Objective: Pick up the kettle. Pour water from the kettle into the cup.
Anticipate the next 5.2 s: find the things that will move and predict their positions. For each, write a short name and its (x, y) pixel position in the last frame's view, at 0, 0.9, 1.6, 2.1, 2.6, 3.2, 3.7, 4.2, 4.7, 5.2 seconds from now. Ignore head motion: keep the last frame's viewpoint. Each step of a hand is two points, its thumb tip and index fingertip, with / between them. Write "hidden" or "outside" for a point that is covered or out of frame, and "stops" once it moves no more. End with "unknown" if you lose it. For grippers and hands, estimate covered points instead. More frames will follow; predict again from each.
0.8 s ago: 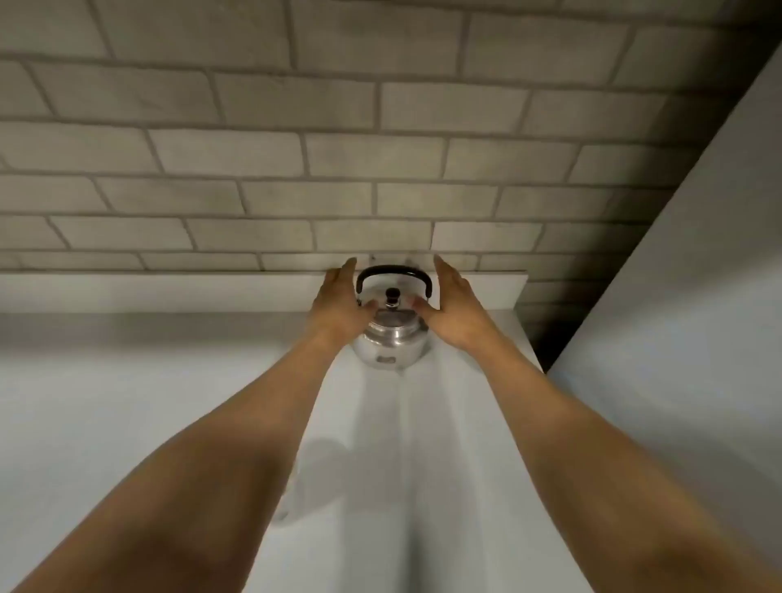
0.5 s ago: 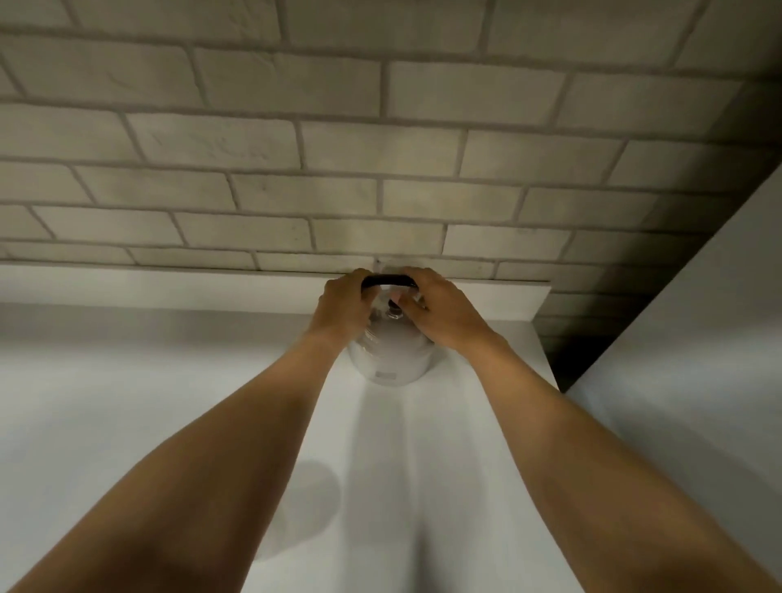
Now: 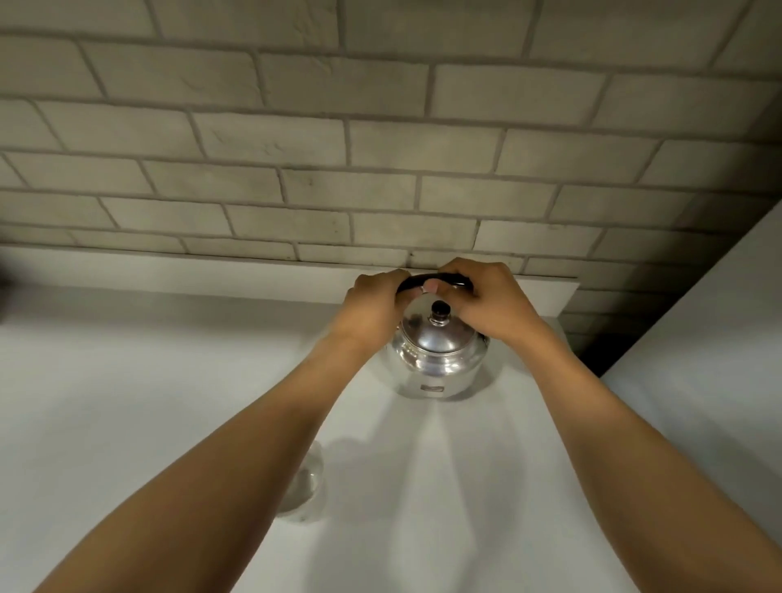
silver metal kettle with black handle: (437, 346) (441, 504) (425, 526) (427, 534) (429, 520) (440, 518) (444, 519) (449, 519) (442, 512) (441, 509)
left hand: (417, 284)/(408, 290) (432, 562)/(413, 464) (418, 560)/(391, 467) (418, 549)/(382, 454) (405, 527)/(373, 442) (416, 523)/(386, 443) (409, 525)/(381, 444) (409, 530)/(382, 446) (405, 523)/(376, 439) (405, 523)/(378, 442)
right hand: (431, 281)/(431, 282) (424, 432)/(428, 420) (369, 444)/(379, 429) (317, 450)/(334, 426) (278, 442)/(303, 415) (270, 450)/(292, 427) (254, 457)/(287, 423) (255, 454)/(289, 421) (255, 446)/(283, 415) (247, 451)/(280, 417)

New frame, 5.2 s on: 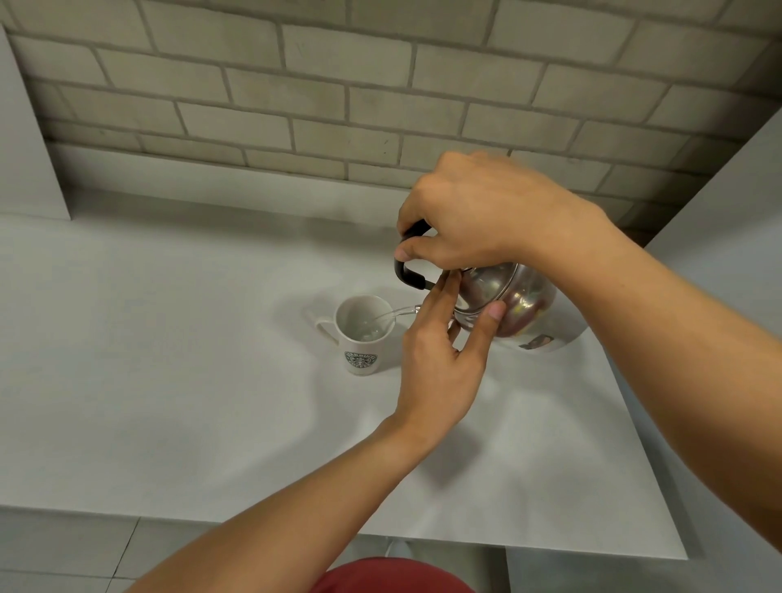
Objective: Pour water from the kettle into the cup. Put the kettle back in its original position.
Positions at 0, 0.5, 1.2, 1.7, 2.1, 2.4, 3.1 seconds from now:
silver metal kettle with black handle: (511, 296) (505, 301) (484, 327) (496, 335) (497, 296) (477, 233) (452, 237)
left hand: (490, 299)/(463, 263) (481, 305)/(453, 268) (453, 315)/(440, 315) (463, 271)/(467, 253) (468, 233)/(466, 220) (451, 184)/(457, 174) (430, 197)/(443, 187)
right hand: (392, 244)/(404, 234) (386, 250)/(402, 242) (451, 243)/(451, 239) (504, 259)/(500, 251) (558, 251)/(545, 231) (519, 199)/(511, 198) (487, 209)/(479, 199)

